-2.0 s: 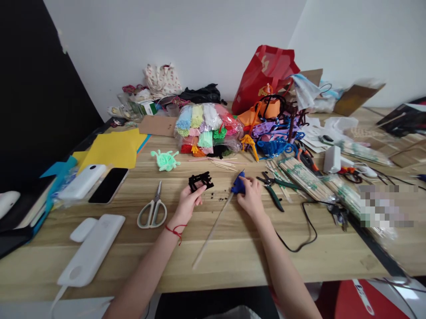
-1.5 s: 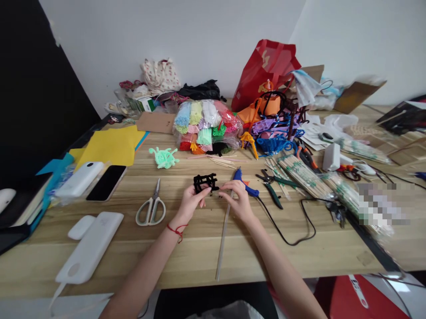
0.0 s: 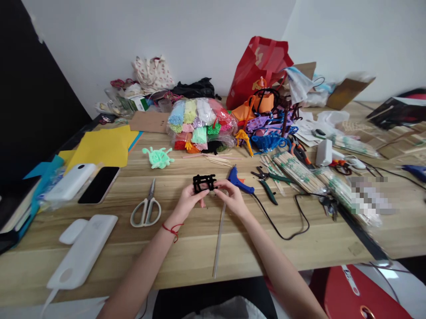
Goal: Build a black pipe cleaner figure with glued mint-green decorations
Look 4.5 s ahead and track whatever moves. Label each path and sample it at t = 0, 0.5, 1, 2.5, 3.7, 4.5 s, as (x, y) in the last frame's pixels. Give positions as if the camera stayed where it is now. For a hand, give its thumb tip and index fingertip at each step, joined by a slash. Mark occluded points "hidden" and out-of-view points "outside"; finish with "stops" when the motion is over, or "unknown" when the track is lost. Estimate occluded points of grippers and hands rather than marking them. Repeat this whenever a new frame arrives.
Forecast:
left hand: (210, 192)/(208, 187) (212, 193)/(210, 189) (212, 192)/(209, 189) (201, 186)/(199, 183) (207, 188)/(209, 188) (210, 193)/(211, 190)
right hand: (215, 191)/(214, 186) (213, 193)/(214, 191) (213, 195)/(215, 190) (238, 176)/(235, 173) (217, 189)/(218, 187) (232, 176)/(219, 187)

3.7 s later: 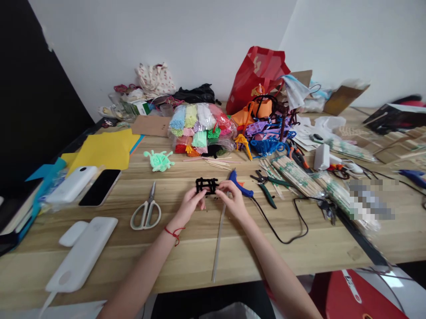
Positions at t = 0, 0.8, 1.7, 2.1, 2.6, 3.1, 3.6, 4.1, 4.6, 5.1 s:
black pipe cleaner frame: (207, 186) (209, 187) (208, 180) (197, 187) (211, 196) (224, 192) (222, 193) (202, 188) (193, 186) (194, 187)
left hand: (207, 191)/(209, 191) (210, 196)/(211, 194) (194, 185)/(200, 177) (199, 191)/(204, 180) (218, 205)/(212, 189) (226, 211)/(211, 187) (222, 207)/(211, 186) (209, 195)/(198, 179) (204, 192)/(189, 173) (200, 190)/(190, 174)
right hand: (217, 192)/(218, 190) (232, 179)/(219, 190) (214, 206)/(209, 193) (202, 216)/(194, 204) (204, 208)/(211, 182) (222, 190)/(222, 179) (219, 191)/(220, 185) (209, 209)/(218, 176) (227, 182)/(222, 183) (217, 158)/(215, 155)

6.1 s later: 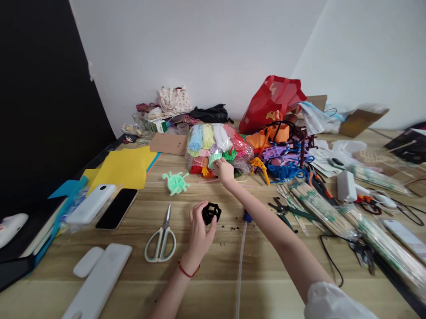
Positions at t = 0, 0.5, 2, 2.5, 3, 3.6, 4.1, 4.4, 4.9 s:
mint-green pipe cleaner: hidden hidden hidden hidden hidden hidden (232, 189) (273, 235) (234, 172)
mint-green pipe cleaner: hidden hidden hidden hidden hidden hidden (233, 189) (275, 238) (236, 175)
left hand: (212, 217)/(208, 204) (205, 206)/(204, 199) (216, 168)/(215, 165) (215, 168)/(214, 163) (215, 169)/(215, 162) (214, 169)/(215, 163) (215, 169)/(215, 163) (217, 166)/(222, 164) (204, 177)/(209, 173)

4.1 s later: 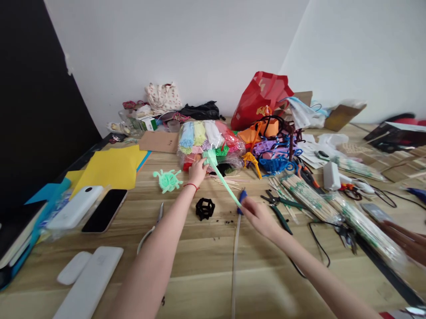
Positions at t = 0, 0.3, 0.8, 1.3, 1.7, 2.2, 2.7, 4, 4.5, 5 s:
mint-green pipe cleaner: (225, 183) (265, 225) (226, 166) (221, 160) (240, 167) (223, 147) (220, 162) (236, 164) (238, 169) (239, 169)
mint-green pipe cleaner: (225, 183) (269, 229) (239, 179) (239, 187) stops
left hand: (208, 166)/(207, 160) (209, 162)/(214, 160) (196, 173)/(201, 169) (195, 170)/(198, 171) (195, 172)/(204, 166) (189, 173)/(190, 175) (223, 190)/(219, 193) (230, 207)/(234, 187) (231, 213)/(235, 193) (231, 210)/(238, 191)
right hand: (242, 207)/(243, 212) (323, 273)/(319, 271) (260, 186)/(259, 187) (252, 178)/(249, 167) (252, 170)/(263, 149) (264, 172)/(257, 174) (228, 196)/(229, 197) (225, 199)/(230, 204) (227, 207)/(230, 213) (227, 209)/(231, 213)

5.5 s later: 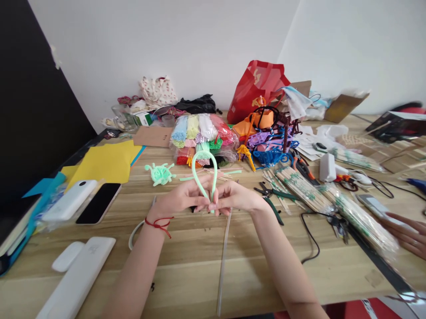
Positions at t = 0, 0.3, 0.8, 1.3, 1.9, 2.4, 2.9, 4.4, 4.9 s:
mint-green pipe cleaner: (204, 166) (193, 190) (204, 185) (209, 182) (208, 184) (208, 188) (208, 192) (205, 197) (216, 204)
left hand: (213, 201)/(221, 173) (201, 203)/(206, 197) (205, 188)/(206, 176) (214, 187)/(212, 190) (212, 185)/(211, 187) (199, 173)/(197, 172) (214, 199)/(213, 202) (163, 164)/(166, 169) (224, 189)/(219, 186)
right hand: (209, 210)/(211, 212) (206, 232)/(209, 232) (211, 212)/(218, 215) (213, 210)/(218, 214) (209, 204)/(213, 209) (213, 210)/(219, 215) (214, 219)/(213, 224) (209, 220)/(215, 225) (216, 222)/(215, 230)

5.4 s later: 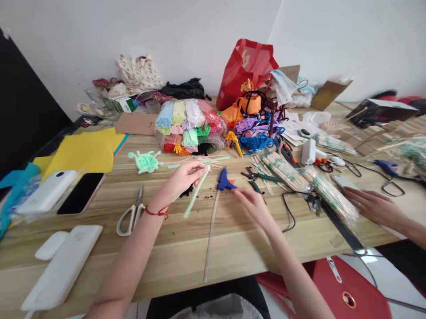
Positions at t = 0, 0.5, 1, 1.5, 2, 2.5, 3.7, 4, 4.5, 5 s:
mint-green pipe cleaner: (196, 191) (200, 173) (197, 169) (177, 173) (172, 170) (170, 162) (164, 176) stops
green-handled wire cutters: (257, 179) (258, 181) (253, 179) (203, 186) (189, 169) (186, 171) (187, 174) (187, 172) (188, 173) (190, 170)
left hand: (210, 171)/(208, 174) (210, 174)/(205, 172) (205, 170)/(204, 169) (190, 160)/(185, 164) (183, 162)/(173, 166) (180, 161)/(180, 158) (180, 161)/(179, 160) (181, 161)/(181, 163) (184, 160)/(181, 162) (182, 160)/(184, 160)
right hand: (237, 193)/(235, 192) (258, 193)/(264, 174) (252, 192)/(243, 182) (214, 208)/(191, 196) (201, 189)/(181, 185) (201, 190)/(181, 186) (198, 192)/(180, 184) (199, 194)/(180, 183) (199, 193)/(182, 181) (202, 189)/(183, 180)

